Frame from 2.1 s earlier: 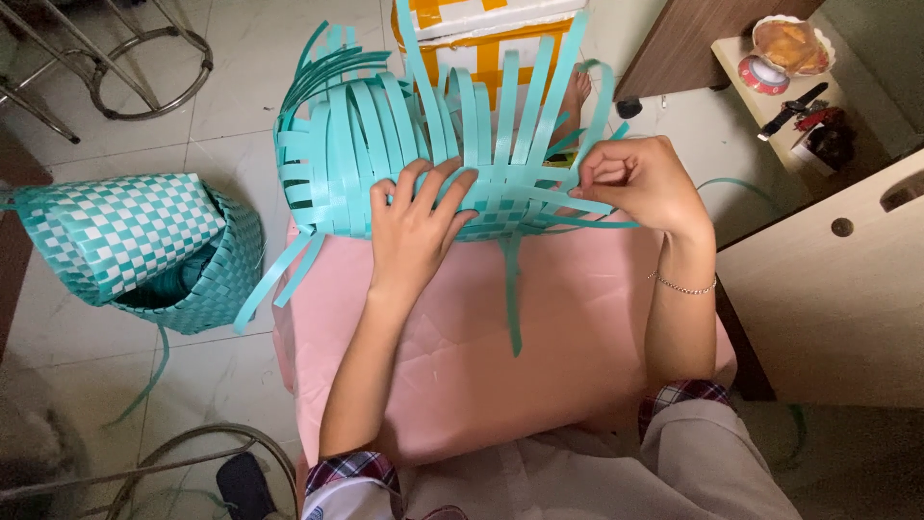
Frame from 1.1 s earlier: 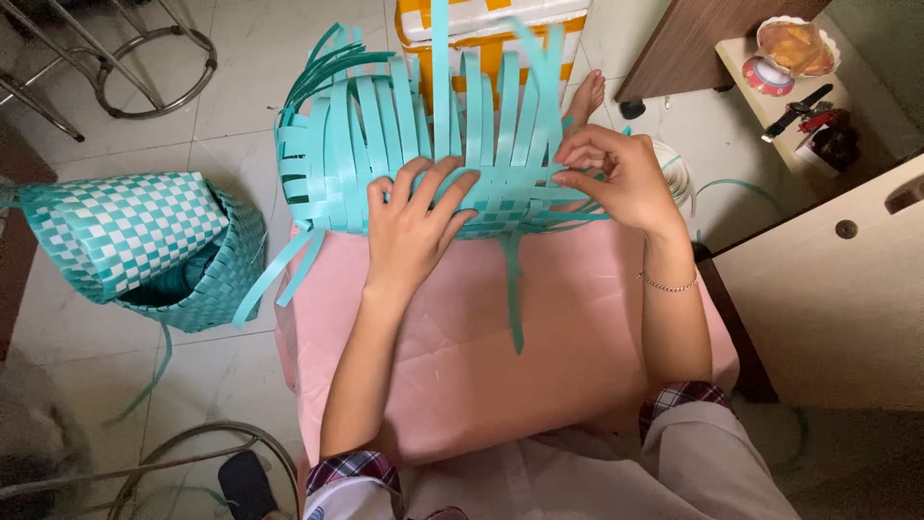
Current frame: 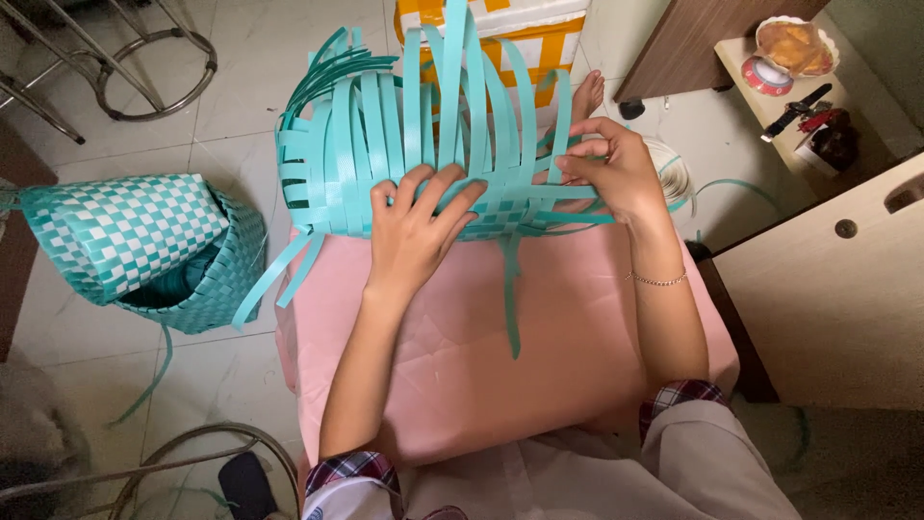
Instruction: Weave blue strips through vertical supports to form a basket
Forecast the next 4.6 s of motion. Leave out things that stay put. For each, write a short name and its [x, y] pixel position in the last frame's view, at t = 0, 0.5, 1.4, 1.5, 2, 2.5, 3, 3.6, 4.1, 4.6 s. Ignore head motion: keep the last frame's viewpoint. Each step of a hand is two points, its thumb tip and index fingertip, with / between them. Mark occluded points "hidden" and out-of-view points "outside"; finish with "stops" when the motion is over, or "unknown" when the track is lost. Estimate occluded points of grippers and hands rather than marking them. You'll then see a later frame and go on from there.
partly woven turquoise basket: [429, 162] [424, 161] [421, 160] [421, 160] [411, 158] [403, 159] [411, 161] [423, 163] [421, 164] [435, 174]
left hand: [477, 203]/[479, 187] [474, 201]/[473, 183] [472, 200]/[471, 184] [475, 202]/[474, 185] [466, 193]/[467, 183] [462, 194]/[461, 174] [467, 201]/[468, 179] [474, 208]/[479, 196] [472, 207]/[476, 196] [390, 219]/[345, 169]
right hand: [563, 164]/[568, 136] [563, 163]/[545, 145] [576, 195]/[559, 120] [573, 196]/[551, 120] [553, 172]/[568, 96] [596, 171]/[583, 163] [606, 211]/[598, 209] [554, 170]/[552, 125] [567, 169]/[548, 157] [544, 175]/[555, 172]

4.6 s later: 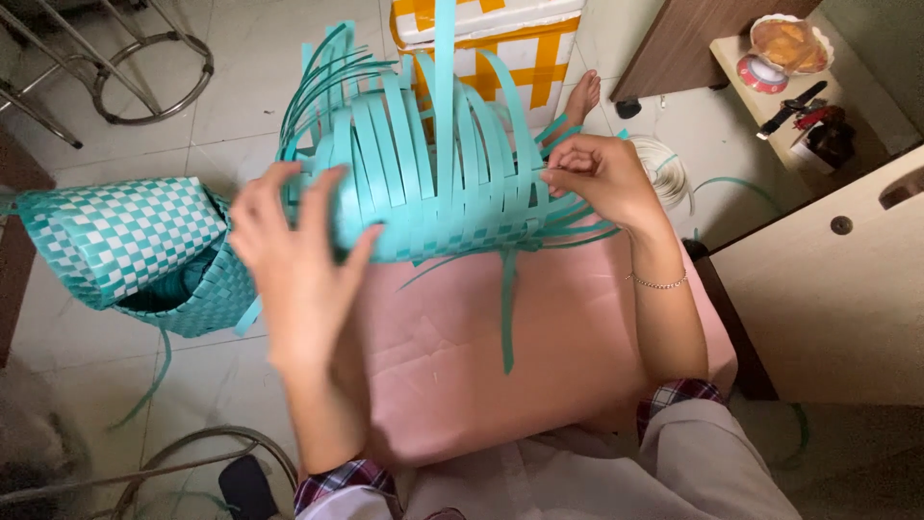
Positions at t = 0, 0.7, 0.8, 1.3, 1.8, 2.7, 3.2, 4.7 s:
partly woven turquoise basket: [430, 176] [452, 192] [455, 190] [445, 189] [443, 192] [447, 194] [448, 180] [457, 179]
left hand: [384, 221]/[339, 173] [372, 196]/[366, 160] [377, 189]/[371, 160] [376, 168]/[365, 167] [389, 219]/[365, 161] [386, 230]/[367, 165] [384, 196]/[358, 156] [415, 164]/[365, 141]
right hand: [539, 175]/[549, 173] [572, 233]/[574, 224] [570, 237]/[574, 228] [564, 241]/[568, 237] [562, 239]/[568, 235] [561, 248]/[564, 245] [569, 230]/[573, 224] [583, 227]/[584, 227]

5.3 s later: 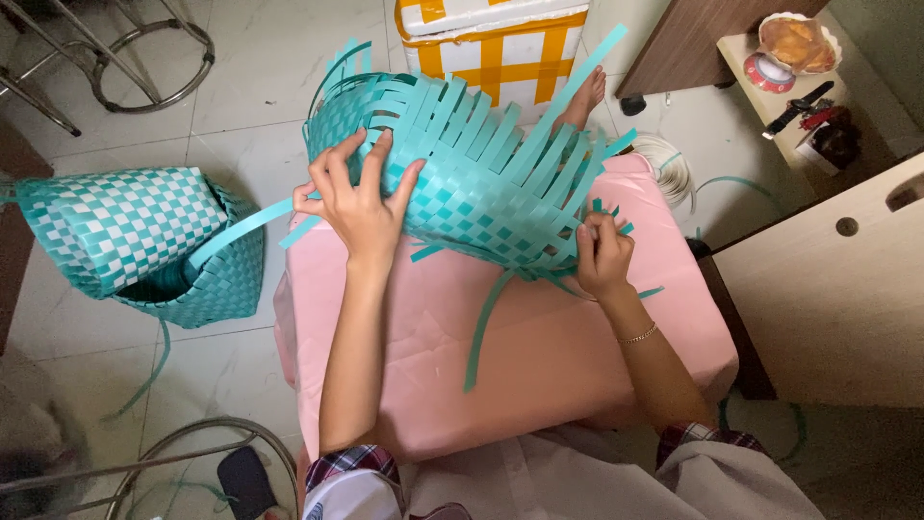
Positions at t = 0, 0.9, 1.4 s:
left hand: [418, 156]/[389, 141] [519, 279]/[558, 228] [514, 260]/[560, 236]
right hand: [584, 226]/[584, 230] [585, 248]/[590, 255] [576, 254]/[581, 262]

